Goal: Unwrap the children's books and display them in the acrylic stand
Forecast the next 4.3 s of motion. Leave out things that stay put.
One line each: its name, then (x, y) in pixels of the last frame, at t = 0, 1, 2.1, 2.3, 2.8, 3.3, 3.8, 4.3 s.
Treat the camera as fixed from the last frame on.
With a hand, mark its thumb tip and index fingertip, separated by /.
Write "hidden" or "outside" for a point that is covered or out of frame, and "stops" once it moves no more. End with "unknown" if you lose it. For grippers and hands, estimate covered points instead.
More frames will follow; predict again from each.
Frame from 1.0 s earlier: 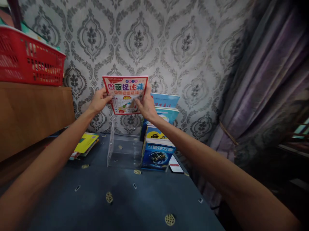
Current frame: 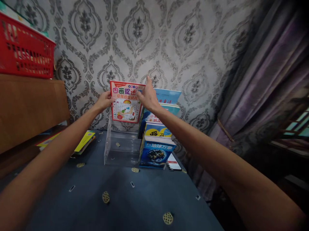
yellow math workbook: (81, 141) (81, 141) (81, 141) (81, 141) (81, 141) (81, 141) (68, 142) (63, 152)
right hand: (136, 91)/(142, 75) (139, 132)/(133, 127) (139, 213)/(131, 204) (135, 216)/(127, 207) (132, 215)/(124, 207) (124, 213)/(117, 210) (123, 215)/(117, 212) (123, 218)/(116, 214)

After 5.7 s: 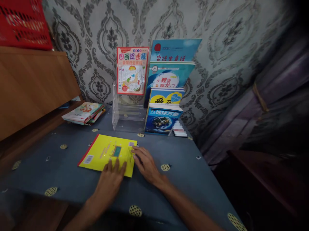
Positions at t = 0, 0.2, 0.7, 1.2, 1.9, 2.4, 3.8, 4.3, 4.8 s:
yellow math workbook: (110, 154) (120, 159) (126, 160) (143, 168) (143, 169) (143, 169) (142, 171) (141, 169) (143, 157)
left hand: (118, 174)/(126, 163) (137, 190)/(141, 175) (109, 156)/(109, 145) (123, 161)/(126, 151) (123, 162)/(124, 158) (130, 159)/(129, 150) (134, 178)/(136, 162) (133, 186)/(144, 181) (133, 156)/(130, 162)
right hand: (134, 156)/(128, 152) (135, 157)/(130, 154) (130, 164)/(126, 158) (128, 165)/(124, 157) (156, 160)/(155, 150) (156, 160)/(154, 150) (156, 156)/(152, 149) (156, 157)/(152, 149) (185, 140)/(164, 139)

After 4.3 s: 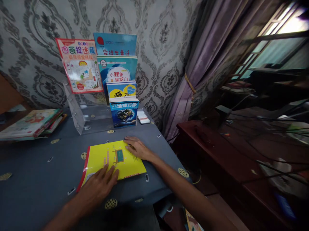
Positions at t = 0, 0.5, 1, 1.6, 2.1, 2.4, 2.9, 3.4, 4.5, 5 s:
yellow math workbook: (114, 163) (108, 152) (108, 156) stops
left hand: (108, 182)/(119, 173) (94, 154)/(94, 161) (91, 149)/(89, 152) (97, 154)/(94, 149) (98, 144)/(99, 144) (97, 145)/(100, 142) stops
right hand: (126, 147)/(122, 142) (142, 125)/(128, 129) (130, 144)/(124, 140) (125, 149)/(123, 140) (126, 143)/(125, 140) (99, 144)/(96, 141) (104, 140)/(104, 135) (118, 140)/(117, 134) (84, 202)/(80, 187) (116, 184)/(113, 170)

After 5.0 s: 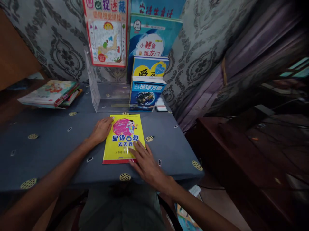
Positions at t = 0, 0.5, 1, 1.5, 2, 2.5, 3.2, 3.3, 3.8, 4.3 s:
yellow math workbook: (125, 138) (111, 145) (110, 144) (111, 143) (111, 143) (111, 144) (111, 144) (111, 144) (109, 141) (109, 138)
left hand: (111, 124)/(114, 122) (123, 125)/(123, 126) (138, 136)/(134, 129) (138, 132)/(134, 131) (137, 131)/(134, 130) (136, 130)/(134, 131) (136, 131)/(133, 131) (135, 131)/(133, 131) (129, 129)/(131, 125) (128, 124)/(129, 121)
right hand: (131, 162)/(128, 149) (129, 153)/(123, 149) (142, 126)/(137, 123) (145, 122)/(140, 120) (144, 121)/(140, 120) (145, 122)/(141, 120) (143, 124)/(138, 123) (142, 125)/(138, 125) (137, 127)/(133, 126) (133, 123)/(128, 119)

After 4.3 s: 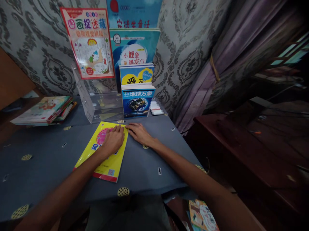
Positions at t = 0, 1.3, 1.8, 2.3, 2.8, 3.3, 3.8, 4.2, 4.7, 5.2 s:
yellow math workbook: (104, 150) (107, 147) (106, 147) (106, 148) (106, 148) (108, 148) (108, 149) (105, 149) (94, 143) (96, 135)
left hand: (123, 133)/(124, 129) (119, 174)/(123, 165) (119, 173)/(124, 165) (116, 171)/(123, 167) (117, 173)/(122, 167) (105, 140)/(105, 133) (102, 136)/(102, 128) (98, 133)/(101, 132) (76, 130)/(88, 121) (77, 137)/(86, 135)
right hand: (128, 131)/(123, 127) (129, 149)/(120, 145) (132, 171)/(120, 162) (132, 170)/(122, 162) (128, 173)/(123, 169) (114, 146)/(116, 134) (114, 160)/(116, 144) (115, 169)/(116, 147) (115, 142)/(117, 133) (114, 137)/(117, 140)

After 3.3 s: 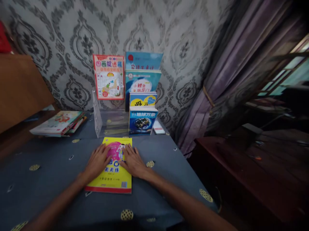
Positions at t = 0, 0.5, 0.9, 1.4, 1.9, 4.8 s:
yellow math workbook: (113, 164) (112, 165) (109, 165) (104, 157) (106, 149) (103, 72)
left hand: (110, 155)/(110, 148) (108, 151)/(108, 143) (106, 147)/(107, 147) (93, 143)/(100, 136) (90, 150)/(97, 148) (97, 74)/(98, 70)
right hand: (119, 162)/(122, 150) (118, 178)/(120, 160) (118, 189)/(120, 163) (123, 157)/(124, 149) (123, 152)/(124, 155) (127, 55)/(124, 53)

